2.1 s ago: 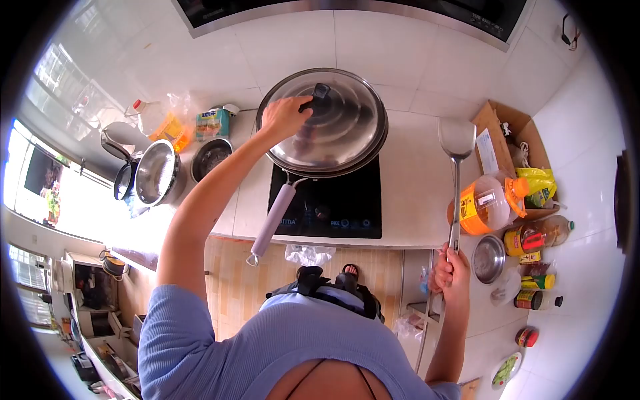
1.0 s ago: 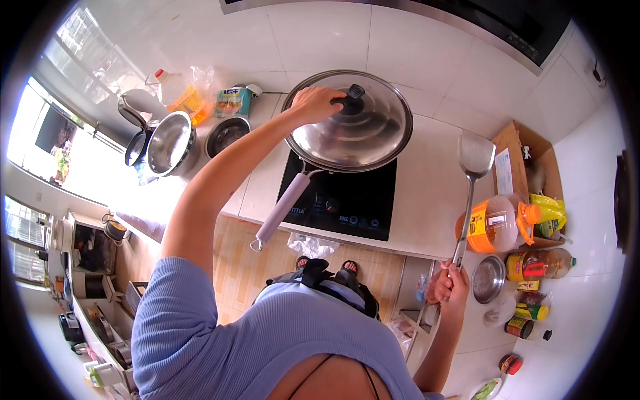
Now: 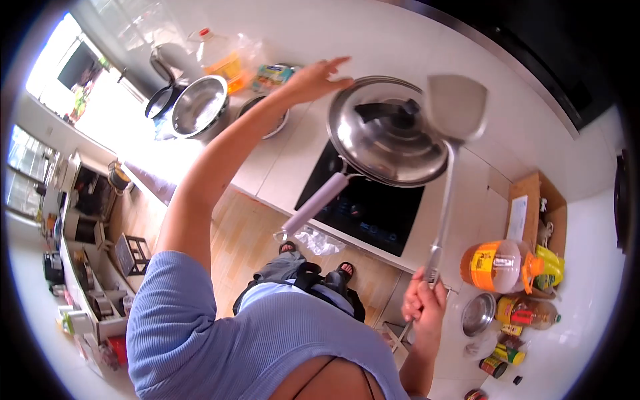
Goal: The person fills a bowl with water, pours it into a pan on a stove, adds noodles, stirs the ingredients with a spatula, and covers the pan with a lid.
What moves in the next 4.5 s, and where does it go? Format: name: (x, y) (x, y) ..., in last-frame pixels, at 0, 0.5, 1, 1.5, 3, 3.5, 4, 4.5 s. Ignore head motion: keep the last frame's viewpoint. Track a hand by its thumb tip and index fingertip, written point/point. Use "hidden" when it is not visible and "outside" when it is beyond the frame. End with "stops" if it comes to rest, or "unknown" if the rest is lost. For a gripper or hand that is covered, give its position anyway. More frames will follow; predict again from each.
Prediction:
metal spatula: (448, 180) (242, 142) (255, 138) stops
left hand: (346, 84)/(343, 63) (205, 146)/(211, 147) (231, 155)/(246, 160) (228, 193)/(242, 191) (222, 237)/(235, 234) unknown
right hand: (421, 283)/(414, 277) (224, 168)/(221, 168) (233, 157)/(243, 157) (390, 109)/(415, 98) unknown

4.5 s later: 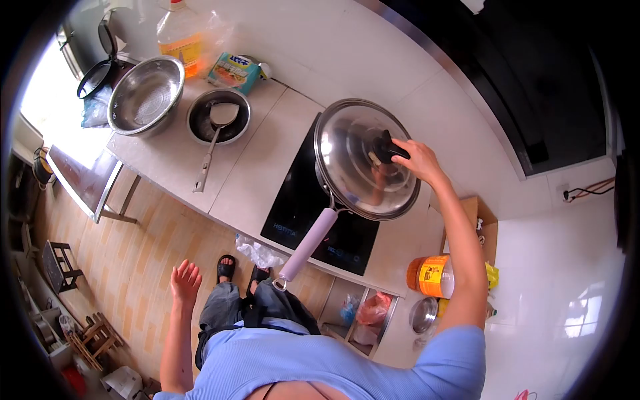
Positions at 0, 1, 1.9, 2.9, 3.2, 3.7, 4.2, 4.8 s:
left hand: (173, 267)/(186, 261) (178, 277)/(186, 277) (122, 297)/(112, 288) (120, 300)/(118, 293) (123, 297)/(122, 290) (126, 284)/(126, 284) (130, 291)/(131, 286) (131, 299)/(130, 288)
right hand: (396, 159)/(396, 141) (402, 156)/(407, 131) (245, 358)/(247, 361) (237, 353)/(237, 352) stops

